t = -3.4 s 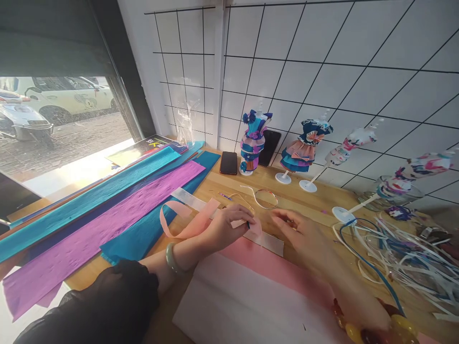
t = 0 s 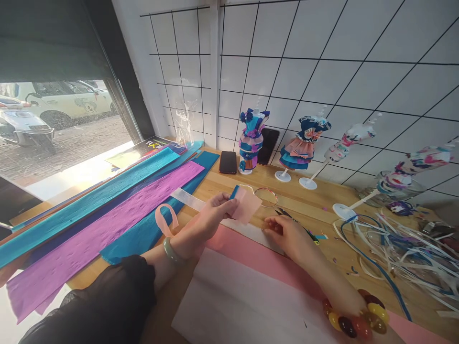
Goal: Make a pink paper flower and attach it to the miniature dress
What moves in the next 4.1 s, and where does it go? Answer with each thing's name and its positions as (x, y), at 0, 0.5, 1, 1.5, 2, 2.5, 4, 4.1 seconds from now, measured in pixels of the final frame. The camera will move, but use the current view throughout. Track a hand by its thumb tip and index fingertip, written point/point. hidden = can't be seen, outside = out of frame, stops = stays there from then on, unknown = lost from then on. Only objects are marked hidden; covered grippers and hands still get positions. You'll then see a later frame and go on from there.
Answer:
long white paper strip: (237, 226) (213, 202) (222, 207) (222, 207) (214, 200) (234, 206) (235, 203) (234, 200)
small pink paper rectangle with blue edge: (245, 204) (250, 217) (256, 243) (255, 237) (247, 223) (253, 241) (257, 211) (256, 210)
left hand: (237, 202)/(235, 207) (247, 215)/(242, 202) (259, 234)/(259, 225) (254, 221)/(253, 230) (243, 209)/(244, 218) (254, 227)/(255, 234) (242, 208)/(249, 212) (242, 208)/(250, 207)
right hand: (265, 228)/(264, 224) (274, 220)/(272, 223) (259, 227)/(256, 216) (264, 219)/(262, 222) (273, 230)/(272, 233) (274, 212)/(273, 210) (255, 228)/(250, 224) (256, 227)/(252, 223)

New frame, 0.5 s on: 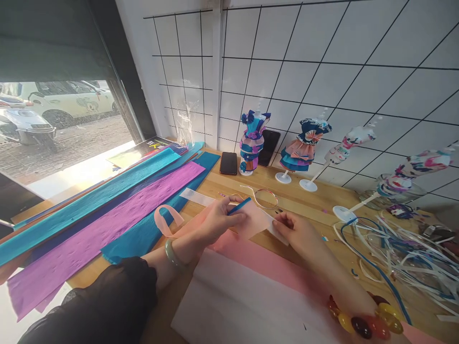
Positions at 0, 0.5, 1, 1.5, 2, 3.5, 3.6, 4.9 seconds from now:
long white paper strip: (214, 203) (223, 208) (223, 208) (214, 201) (235, 207) (235, 204) (235, 201) (297, 204)
small pink paper rectangle with blue edge: (250, 218) (256, 244) (255, 238) (247, 224) (253, 242) (257, 213) (257, 212) (243, 207)
left hand: (248, 216)/(243, 203) (259, 235)/(259, 226) (254, 222)/(253, 232) (244, 210)/(244, 219) (254, 228)/(255, 235) (242, 209)/(249, 213) (242, 209)/(250, 208) (234, 203)/(228, 187)
right hand: (274, 221)/(272, 224) (259, 229)/(256, 217) (264, 220)/(262, 224) (273, 231)/(272, 234) (274, 213)/(274, 211) (255, 229)/(250, 225) (256, 229)/(252, 224) (330, 220)/(324, 223)

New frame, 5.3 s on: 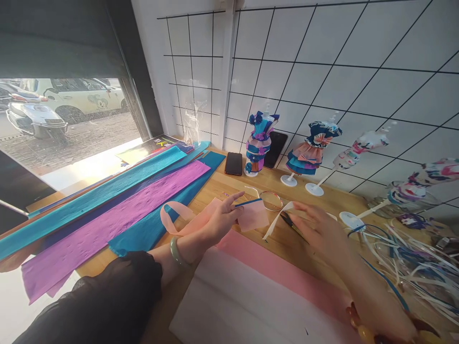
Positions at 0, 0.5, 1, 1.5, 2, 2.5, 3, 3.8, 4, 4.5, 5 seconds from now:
long pink paper strip: (194, 224) (194, 224) (194, 224) (194, 224) (194, 224) (194, 224) (194, 224) (194, 224) (194, 224) (213, 221) (249, 212)
long white paper strip: (288, 206) (288, 206) (288, 206) (288, 206) (288, 206) (312, 197) (312, 202) (311, 205) (316, 215) (305, 220) (305, 220)
small pink paper rectangle with blue edge: (252, 214) (260, 235) (259, 233) (256, 229) (250, 213) (256, 224) (261, 247) (257, 256) stops
left hand: (245, 208)/(245, 193) (259, 231)/(258, 206) (257, 231)/(257, 209) (257, 228)/(256, 210) (247, 212)/(244, 199) (255, 222)/(253, 205) (237, 203)/(236, 194) (229, 201)/(232, 195) (246, 208)/(248, 196) (256, 231)/(263, 204) (238, 210)/(246, 192)
right hand: (295, 216)/(293, 206) (270, 223)/(268, 210) (270, 223)/(268, 211) (268, 224)/(266, 212) (287, 230)/(272, 223) (285, 217)/(278, 208) (266, 237)/(271, 248) (282, 216)/(275, 211) (273, 218)/(265, 224) (272, 221)/(268, 232) (302, 214)/(299, 218)

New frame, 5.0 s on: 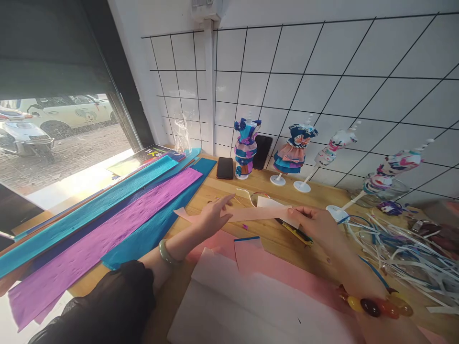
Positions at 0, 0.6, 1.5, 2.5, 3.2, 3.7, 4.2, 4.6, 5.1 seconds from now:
long pink paper strip: (240, 214) (223, 211) (224, 207) (225, 208) (220, 206) stops
long white paper strip: (273, 204) (273, 204) (273, 204) (275, 215) (275, 202) (261, 212) stops
black and yellow snips: (294, 230) (294, 230) (294, 230) (299, 234) (302, 224) (276, 229) (257, 223) (256, 225) (253, 225)
left hand: (230, 213)/(236, 196) (237, 204)/(250, 233) (249, 224)/(246, 200) (250, 226)/(252, 212) (243, 217)/(243, 203) (243, 218)/(243, 207) (239, 213)/(239, 202) (244, 218)/(245, 215) (245, 219)/(247, 215)
right hand: (289, 211)/(287, 216) (256, 237)/(254, 250) (251, 228)/(257, 247) (293, 235)/(291, 221) (302, 230)/(318, 242) (276, 240)/(294, 250) (258, 220)/(264, 240) (256, 219)/(256, 238) (254, 219)/(250, 234)

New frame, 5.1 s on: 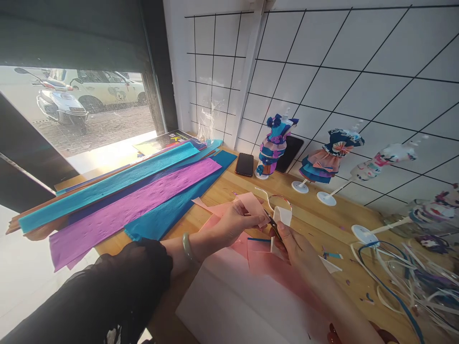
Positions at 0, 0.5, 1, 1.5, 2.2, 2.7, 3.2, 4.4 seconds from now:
left hand: (268, 219)/(270, 216) (268, 221)/(268, 221) (267, 223)/(266, 224) (269, 222)/(268, 224) (270, 225)/(267, 227) (269, 226)/(268, 229) (269, 227)/(269, 231) (267, 221)/(269, 221)

